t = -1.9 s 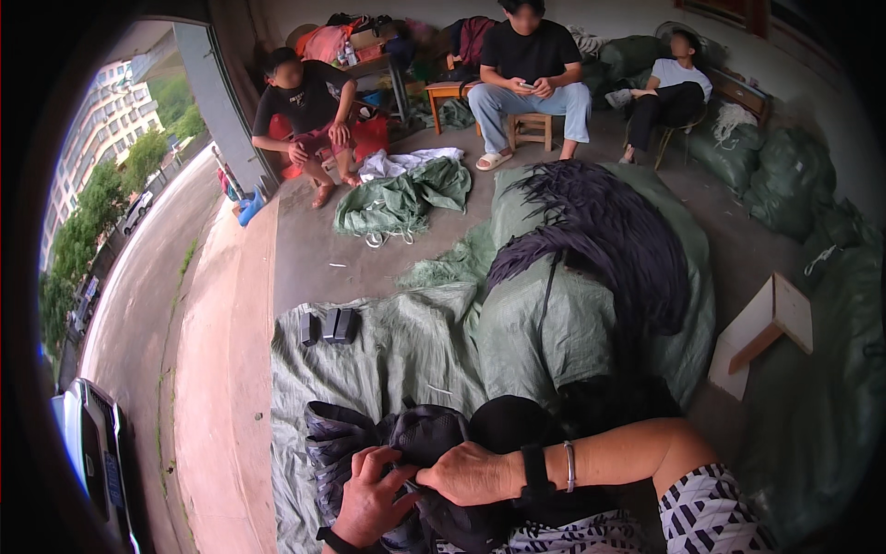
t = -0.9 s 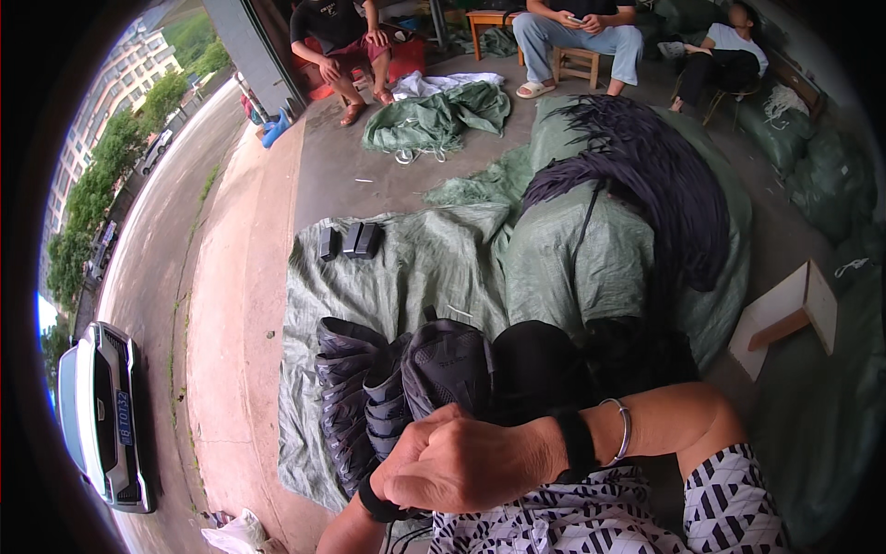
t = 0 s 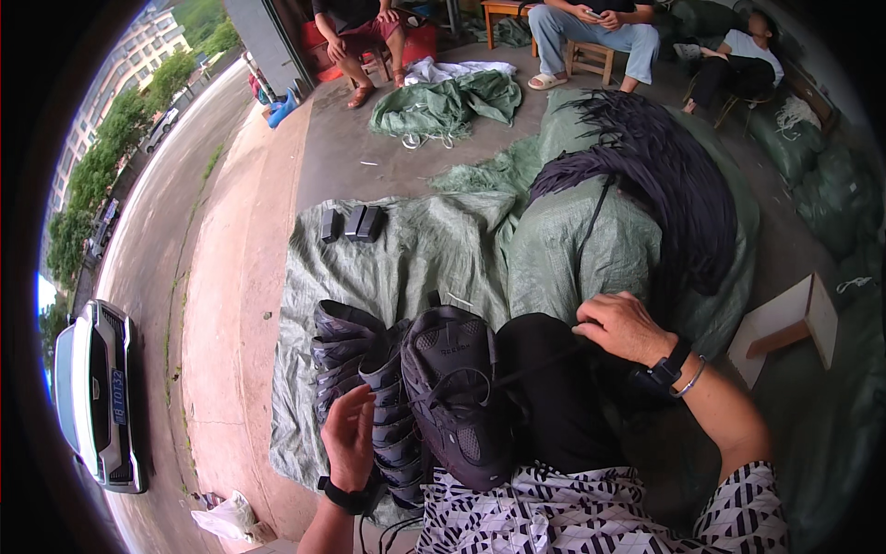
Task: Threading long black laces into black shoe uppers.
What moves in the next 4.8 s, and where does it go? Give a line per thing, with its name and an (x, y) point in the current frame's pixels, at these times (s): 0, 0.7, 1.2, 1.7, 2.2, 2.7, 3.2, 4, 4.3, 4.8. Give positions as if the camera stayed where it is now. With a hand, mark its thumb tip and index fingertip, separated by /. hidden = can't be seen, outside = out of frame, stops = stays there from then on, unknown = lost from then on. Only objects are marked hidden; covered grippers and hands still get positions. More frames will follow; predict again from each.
long black shoelace: (519, 373) (485, 391) (498, 373) (480, 385) (479, 400) (480, 405) (484, 402) (444, 391) (453, 390) (470, 394)
left hand: (371, 408)/(371, 392) (439, 422)/(457, 405) (429, 410)/(431, 403) (424, 418)/(409, 405) (418, 404)/(422, 421) (421, 396)/(444, 412) (444, 424)/(463, 430) (282, 404)/(303, 386) (279, 407)/(290, 385) (243, 427)/(246, 405)
right hand: (581, 325)/(589, 317) (501, 390)/(504, 374) (569, 341)/(576, 339) (529, 379)/(536, 374) (526, 394)/(532, 390) (517, 402)/(520, 395) (522, 403)/(520, 394) (503, 395)/(504, 368) (544, 380)/(552, 387) (709, 260)/(703, 267)

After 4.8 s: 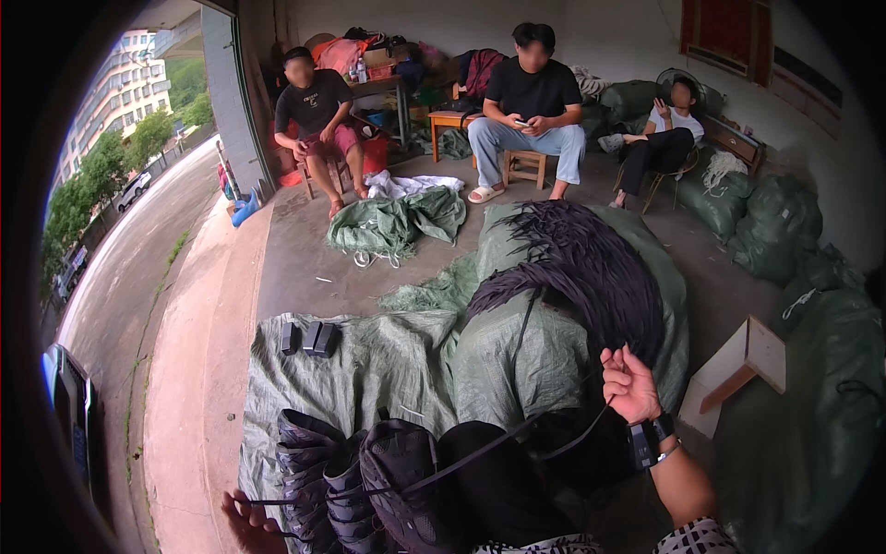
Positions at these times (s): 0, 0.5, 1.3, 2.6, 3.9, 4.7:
black shoe upper: (410, 485) (410, 485) (410, 485) (401, 503) (409, 490) (413, 492)
long black shoelace: (422, 483) (430, 484) (409, 490) (397, 514) (410, 496) (407, 491)
left hand: (222, 510)/(225, 491) (187, 509)/(180, 492) (344, 501)/(345, 486) (389, 529)/(391, 540) (388, 496)/(392, 504) (395, 498)/(388, 498)
right hand: (627, 346)/(621, 354) (677, 352)/(678, 344) (450, 464)/(448, 461) (443, 488)/(454, 482) (455, 474)/(457, 473) (453, 480)/(455, 473)

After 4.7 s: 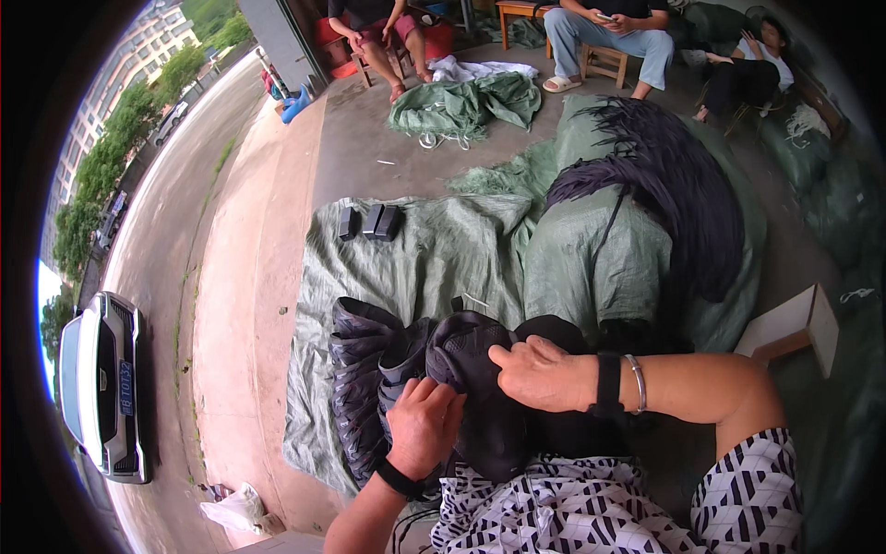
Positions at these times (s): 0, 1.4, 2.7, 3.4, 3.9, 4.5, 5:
long black shoelace: (471, 392) (473, 382) (521, 370) (482, 373) (488, 371) (504, 359) (489, 368)
left hand: (457, 399)/(450, 399) (462, 386)/(453, 382) (463, 384)/(462, 381) (466, 382)/(470, 365) (479, 387)/(483, 369) (487, 385)/(487, 377) (493, 398)/(500, 389)
right hand: (522, 382)/(524, 374) (515, 380)/(506, 374) (556, 339)/(546, 334) (503, 378)/(505, 371) (494, 366)/(497, 367) (511, 341)/(507, 345) (495, 364)/(499, 358)

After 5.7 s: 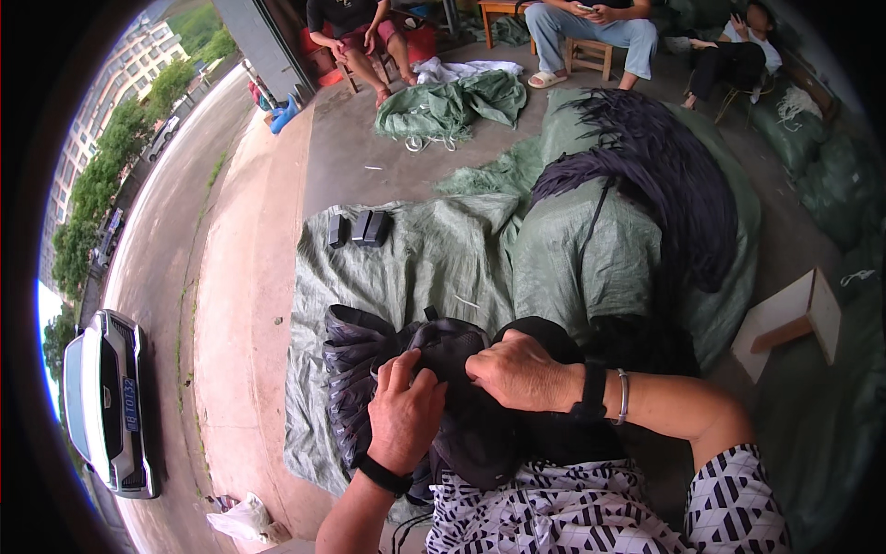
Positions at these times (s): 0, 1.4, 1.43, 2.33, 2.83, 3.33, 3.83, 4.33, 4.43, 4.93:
long black shoelace: (461, 384) (462, 387) (463, 387) (447, 391) (456, 390) (470, 381) (478, 380) (478, 378) (462, 389) (466, 402)
left hand: (440, 389)/(432, 382) (447, 399)/(443, 389) (447, 397)/(443, 388) (275, 421)/(299, 427) (226, 431)/(231, 423) (439, 417)/(427, 401) (448, 414)/(444, 410) (436, 401)/(415, 395) (436, 408)/(417, 403) (431, 409)/(418, 410)
right hand: (481, 380)/(482, 378) (476, 386)/(476, 391) (476, 380)/(477, 383) (533, 343)/(529, 369) (711, 238)/(716, 264) (556, 337)/(552, 333) (510, 376)/(508, 365) (535, 346)/(546, 342) (527, 344)/(536, 335) (501, 410)/(504, 399)

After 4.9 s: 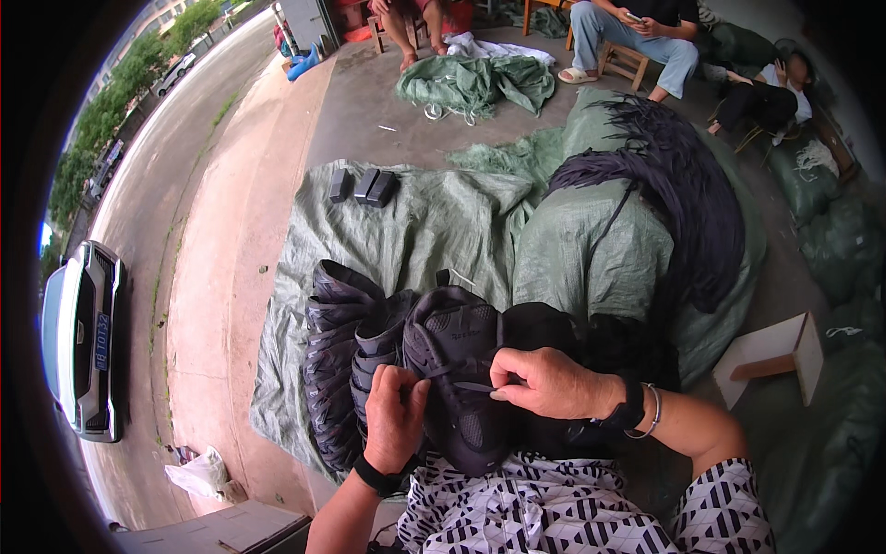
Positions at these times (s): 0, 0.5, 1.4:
long black shoelace: (464, 381) (447, 364) (443, 370)
left hand: (424, 384)/(410, 383) (300, 349)/(301, 343) (351, 366)/(357, 362)
right hand: (500, 394)/(505, 383) (509, 360)/(503, 349) (497, 376)/(504, 370)

